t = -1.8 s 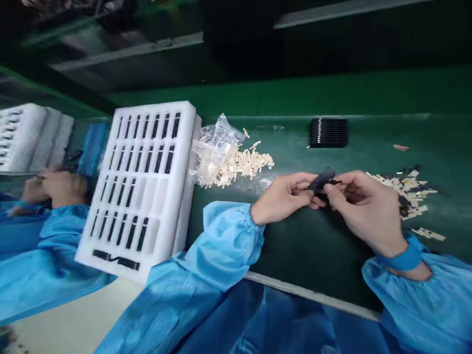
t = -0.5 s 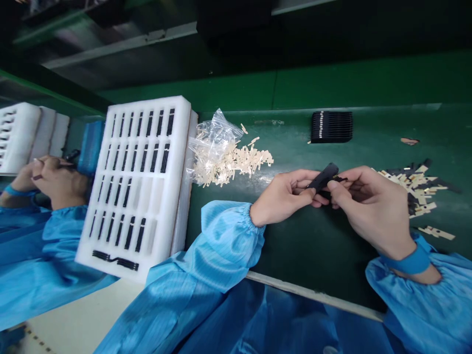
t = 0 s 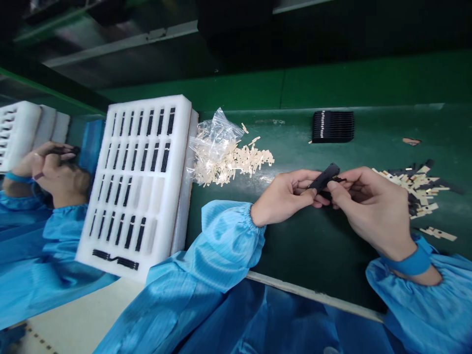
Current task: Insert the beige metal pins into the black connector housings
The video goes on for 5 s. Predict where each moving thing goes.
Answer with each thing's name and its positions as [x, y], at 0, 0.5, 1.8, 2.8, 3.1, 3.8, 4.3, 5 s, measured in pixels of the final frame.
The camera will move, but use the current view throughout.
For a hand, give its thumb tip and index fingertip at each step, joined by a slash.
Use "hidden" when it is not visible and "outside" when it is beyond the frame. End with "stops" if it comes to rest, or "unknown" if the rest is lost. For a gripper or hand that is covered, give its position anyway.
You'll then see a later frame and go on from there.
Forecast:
flat black connector housing: [324, 178] [325, 178] [321, 176] [327, 183] [328, 185] [322, 188] [326, 185] [330, 186]
left hand: [325, 195]/[332, 180] [324, 196]/[331, 182] [327, 186]/[327, 171] [332, 198]/[325, 189] [332, 200]/[324, 190] [324, 193]/[331, 181] [339, 191]/[321, 183] [338, 196]/[325, 186]
right hand: [329, 185]/[334, 187] [329, 185]/[334, 188] [336, 184]/[334, 173] [341, 186]/[345, 196] [342, 188]/[347, 199] [338, 185]/[344, 192] [349, 177]/[348, 180] [340, 181]/[346, 186]

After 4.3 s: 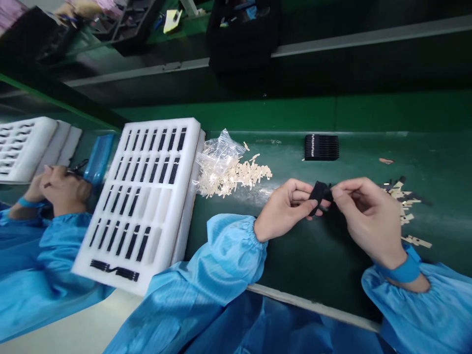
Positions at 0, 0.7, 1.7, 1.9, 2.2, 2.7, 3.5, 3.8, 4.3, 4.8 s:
flat black connector housing: [317, 197] [325, 196] [332, 201] [332, 205] [336, 207] [337, 207] [340, 216] [349, 219] [400, 137] [447, 98]
left hand: [327, 202]/[313, 195] [326, 206]/[316, 198] [319, 203]/[321, 192] [319, 205]/[322, 193] [320, 205]/[324, 195] [318, 206]/[326, 197] [316, 210]/[322, 203] [320, 213]/[324, 205] [316, 189]/[319, 192] [320, 161]/[318, 152]
right hand: [336, 190]/[336, 193] [329, 193]/[334, 198] [338, 193]/[340, 194] [342, 191]/[345, 194] [342, 191]/[343, 198] [341, 189]/[342, 199] [336, 200]/[322, 202] [339, 190]/[324, 204] [386, 163]/[381, 163] outside

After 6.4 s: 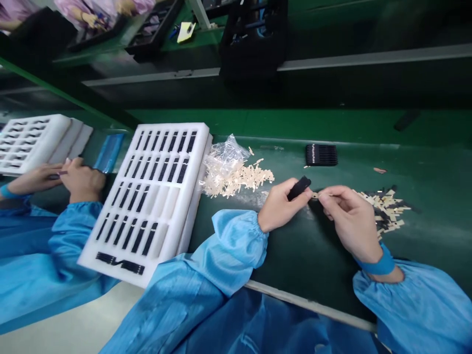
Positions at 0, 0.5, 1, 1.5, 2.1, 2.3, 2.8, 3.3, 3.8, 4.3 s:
flat black connector housing: [299, 188] [298, 187] [295, 185] [297, 188] [302, 196] [268, 166] [292, 186] [304, 195] [314, 193] [316, 195]
thin black and gold pin strip: [315, 196] [310, 198] [311, 193] [311, 195] [313, 202] [287, 166] [307, 183] [329, 191] [326, 195] [326, 195]
left hand: [314, 193]/[308, 196] [310, 192]/[306, 190] [292, 189]/[293, 191] [312, 196]/[312, 190] [310, 202]/[308, 200] [285, 169]/[283, 170] [301, 188]/[297, 181] [312, 204]/[308, 188] [313, 201]/[316, 199] [314, 204]/[321, 199]

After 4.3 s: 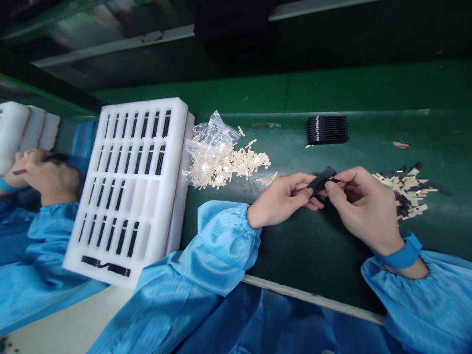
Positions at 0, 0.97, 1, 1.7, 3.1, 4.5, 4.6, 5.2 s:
left hand: [319, 192]/[326, 185] [319, 192]/[327, 185] [319, 192]/[327, 185] [321, 193]/[326, 186] [326, 188]/[317, 188] [322, 197]/[316, 195] [322, 197]/[318, 195] [316, 196]/[321, 190]
right hand: [327, 185]/[333, 188] [328, 186]/[333, 188] [328, 186]/[333, 188] [328, 186]/[334, 189] [344, 179]/[363, 160] [330, 189]/[335, 195] [331, 189]/[336, 195] [329, 186]/[335, 187]

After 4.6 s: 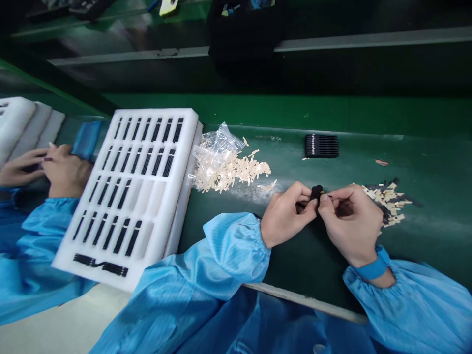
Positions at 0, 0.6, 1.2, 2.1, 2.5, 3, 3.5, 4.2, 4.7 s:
flat black connector housing: [316, 195] [314, 196] [316, 196] [313, 198] [314, 201] [316, 203] [315, 203] [315, 207] [313, 188]
left hand: [317, 204]/[313, 202] [312, 203]/[316, 198] [324, 199]/[316, 198] [318, 197]/[313, 198] [318, 199]/[312, 199] [321, 201]/[313, 202] [321, 204]/[313, 202] [321, 205]/[314, 205] [316, 190]/[306, 188]
right hand: [324, 197]/[328, 203] [323, 194]/[327, 195] [322, 192]/[327, 195] [323, 200]/[323, 198] [339, 191]/[339, 191] [337, 192]/[339, 198] [333, 190]/[337, 197] [333, 195]/[319, 197] [336, 183]/[328, 187]

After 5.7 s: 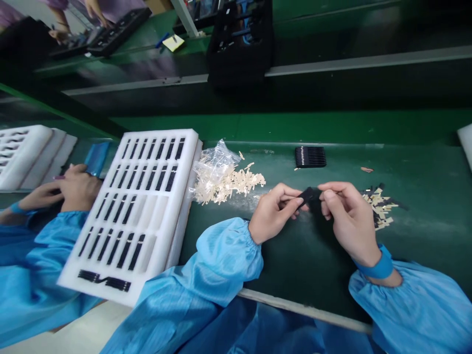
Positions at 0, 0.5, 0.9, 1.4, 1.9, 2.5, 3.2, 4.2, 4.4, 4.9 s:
flat black connector housing: [305, 198] [307, 202] [314, 210] [375, 120] stops
left hand: [305, 200]/[301, 198] [310, 203]/[303, 201] [308, 198]/[307, 205] [303, 196]/[308, 205] [298, 189]/[305, 195] [305, 200]/[306, 198] [299, 195]/[301, 193] stops
right hand: [324, 191]/[319, 189] [328, 189]/[316, 204] [318, 198]/[328, 202] [321, 167]/[325, 168] [322, 166]/[321, 166] [361, 215]/[364, 217] [360, 221]/[356, 214] [360, 244]/[356, 239] [364, 241]/[358, 239] [360, 242]/[360, 239]

